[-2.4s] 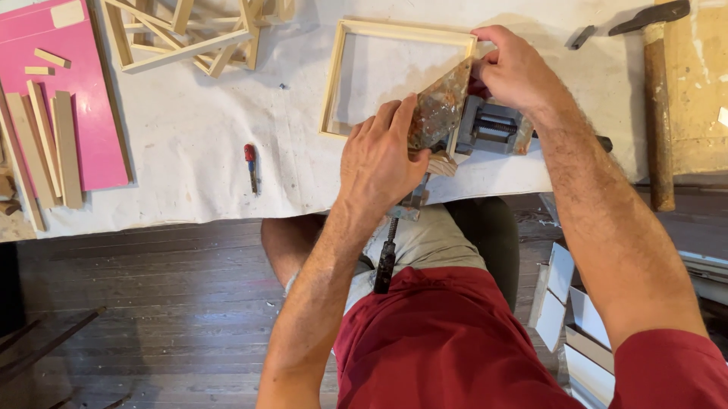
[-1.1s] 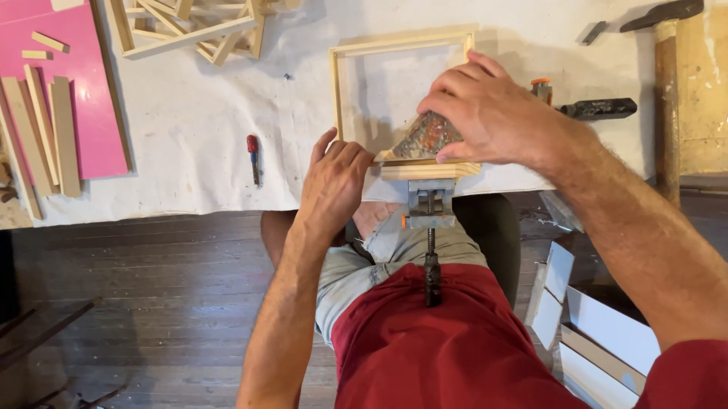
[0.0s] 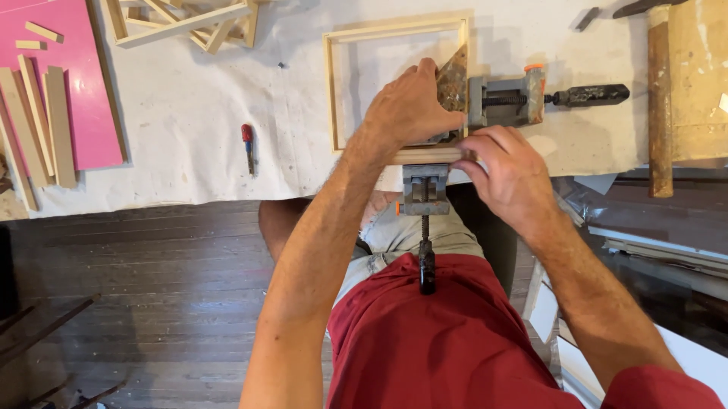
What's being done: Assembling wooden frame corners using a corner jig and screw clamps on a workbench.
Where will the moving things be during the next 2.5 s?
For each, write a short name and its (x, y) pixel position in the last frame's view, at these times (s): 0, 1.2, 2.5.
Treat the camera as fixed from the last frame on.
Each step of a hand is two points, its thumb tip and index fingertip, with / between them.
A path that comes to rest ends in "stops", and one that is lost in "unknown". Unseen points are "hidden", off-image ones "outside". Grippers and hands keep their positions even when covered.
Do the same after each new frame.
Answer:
light wooden rectangular frame: (397, 87) (387, 126) (365, 94)
triangular metal corner jig with two screw clamps: (444, 111) (437, 121) (420, 117)
pine spacer block: (425, 156) (460, 167) (422, 167)
left hand: (457, 124)/(437, 90) (456, 134)/(399, 91) (430, 144)/(406, 89)
right hand: (454, 166)/(461, 150) (524, 242)/(501, 260) (526, 151)/(546, 119)

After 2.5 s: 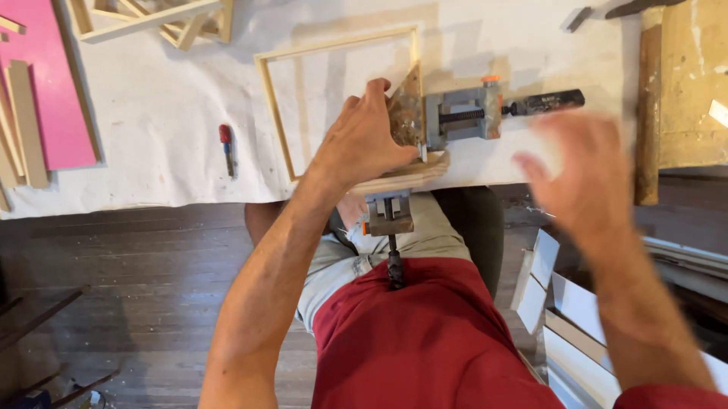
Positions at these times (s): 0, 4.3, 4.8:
light wooden rectangular frame: (345, 102) (337, 130) (335, 140)
triangular metal corner jig with two screw clamps: (403, 127) (384, 153) (385, 159)
pine spacer block: (404, 178) (391, 198) (391, 206)
left hand: (412, 156)/(388, 97) (389, 67)/(389, 66) (396, 80)/(394, 83)
right hand: (511, 162)/(532, 130) (517, 117)/(520, 105) (515, 110)/(526, 126)

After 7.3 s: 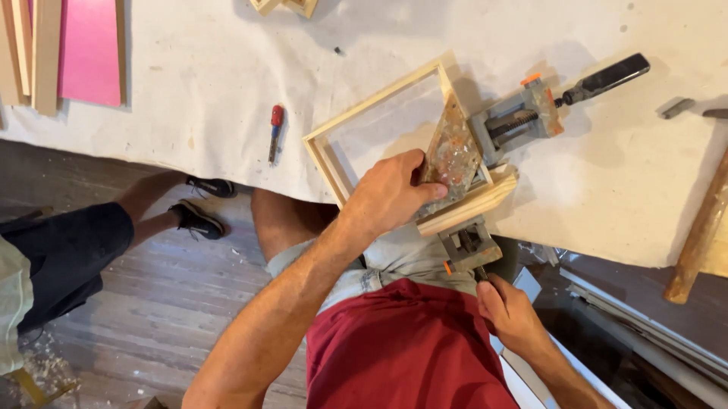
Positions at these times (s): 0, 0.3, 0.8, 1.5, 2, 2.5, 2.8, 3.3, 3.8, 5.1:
light wooden rectangular frame: (397, 153) (399, 153) (406, 146) (428, 125) (451, 204) (468, 201) (490, 145) (485, 115) (425, 143) (414, 164)
triangular metal corner jig with two screw clamps: (453, 157) (456, 161) (461, 157) (476, 167) (510, 257) (528, 252) (516, 203) (507, 161) (467, 148) (470, 155)
pine spacer block: (468, 206) (471, 208) (470, 207) (459, 216) (468, 291) (474, 285) (478, 237) (471, 201) (486, 196) (487, 217)
left hand: (442, 192)/(420, 189) (444, 193)/(423, 192) (460, 198)/(436, 175) (484, 201)/(476, 139) (496, 313)/(498, 220) (508, 306)/(504, 236) (455, 254)/(451, 225) (409, 268)/(406, 278) (474, 287)/(471, 285) (485, 209)/(445, 115)
right hand: (483, 284)/(487, 313) (490, 278)/(488, 316) (462, 286)/(463, 304) (452, 280)/(452, 273) (644, 256)/(675, 260) (640, 271)/(656, 246) (632, 254)/(635, 235) (596, 221)/(607, 222) (605, 148)/(621, 130) (496, 270)/(548, 232)

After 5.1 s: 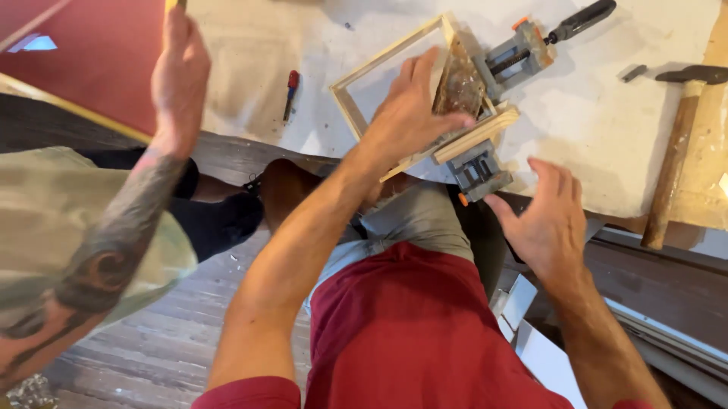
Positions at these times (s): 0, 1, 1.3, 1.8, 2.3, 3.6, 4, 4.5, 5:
light wooden rectangular frame: (413, 98) (411, 99) (412, 100) (413, 100) (413, 97) (414, 96) (420, 89) (439, 61) (458, 44)
triangular metal corner jig with two screw clamps: (460, 91) (459, 95) (459, 95) (460, 96) (461, 95) (456, 96) (459, 91) (473, 79) (481, 75)
pine spacer block: (475, 134) (467, 139) (468, 139) (456, 151) (459, 146) (471, 135) (472, 131) (467, 121) (437, 107)
left hand: (473, 131)/(438, 55) (400, 149)/(445, 135) (401, 148)/(446, 135) (406, 151)/(445, 134) (413, 155)/(461, 161) (398, 157)/(461, 147) (415, 163)/(464, 138) (410, 161)/(465, 117) (427, 208)/(417, 196)
right hand: (486, 199)/(530, 164) (443, 173)/(502, 110) (448, 170)/(500, 112) (450, 168)/(480, 130) (459, 161)/(473, 136) (518, 218)/(501, 222) (486, 220)/(486, 229) (444, 204)/(440, 222) (590, 129)/(623, 98)

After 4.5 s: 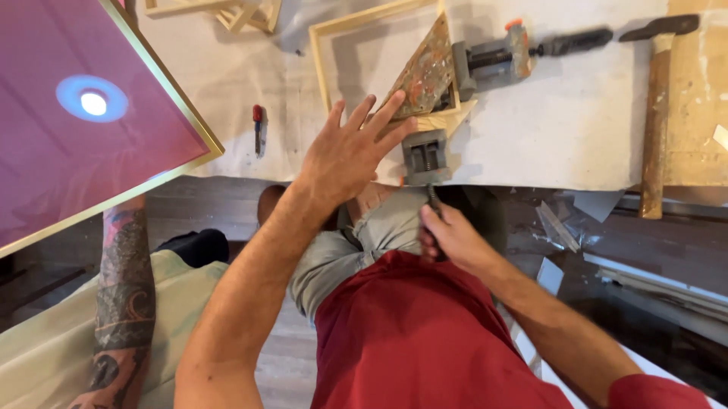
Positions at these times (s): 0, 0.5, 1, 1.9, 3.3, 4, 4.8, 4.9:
light wooden rectangular frame: (386, 70) (397, 51) (405, 54) (415, 71) (400, 55) (390, 69) stops
triangular metal corner jig with two screw clamps: (425, 80) (430, 75) (437, 78) (440, 105) (431, 80) (424, 91) stops
pine spacer block: (427, 122) (392, 115) (395, 116) (384, 129) (386, 121) (377, 127) stops
tiny dark metal fastener: (298, 52) (298, 52) (298, 52) (298, 52) (298, 52) (296, 61) (426, 218) (425, 221)
left hand: (376, 172)/(416, 120) (399, 216)/(392, 204) (422, 220)/(425, 210) (378, 236)/(378, 231) (411, 224)/(405, 220) (288, 74)/(294, 70) (418, 215)/(423, 221) (416, 218)/(423, 222)
right hand: (421, 207)/(421, 225) (549, 109)/(577, 71) (476, 151)/(465, 132) (553, 167)/(565, 144) (539, 106)/(550, 80) (510, 150)/(520, 143) (431, 214)/(430, 212) (429, 219)/(427, 219)

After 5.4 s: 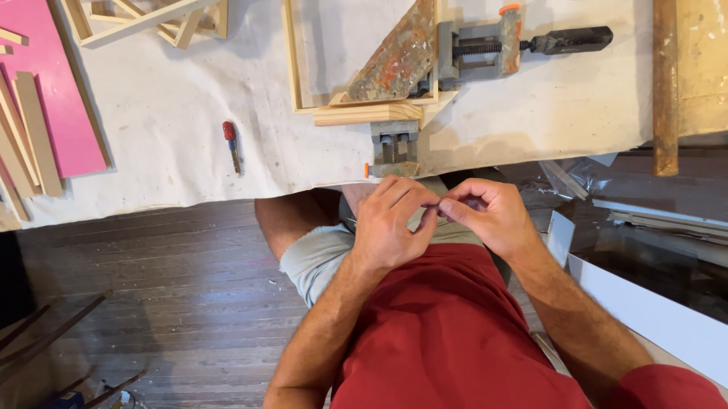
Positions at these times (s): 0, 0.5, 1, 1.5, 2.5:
left hand: (431, 202)/(436, 203) (416, 157)/(419, 155) (423, 98)/(426, 103) (423, 96)/(426, 101) (418, 91)/(423, 104)
right hand: (441, 204)/(442, 203) (441, 142)/(436, 113) (483, 129)/(489, 123) (480, 129)/(488, 124) (536, 111)/(540, 103)

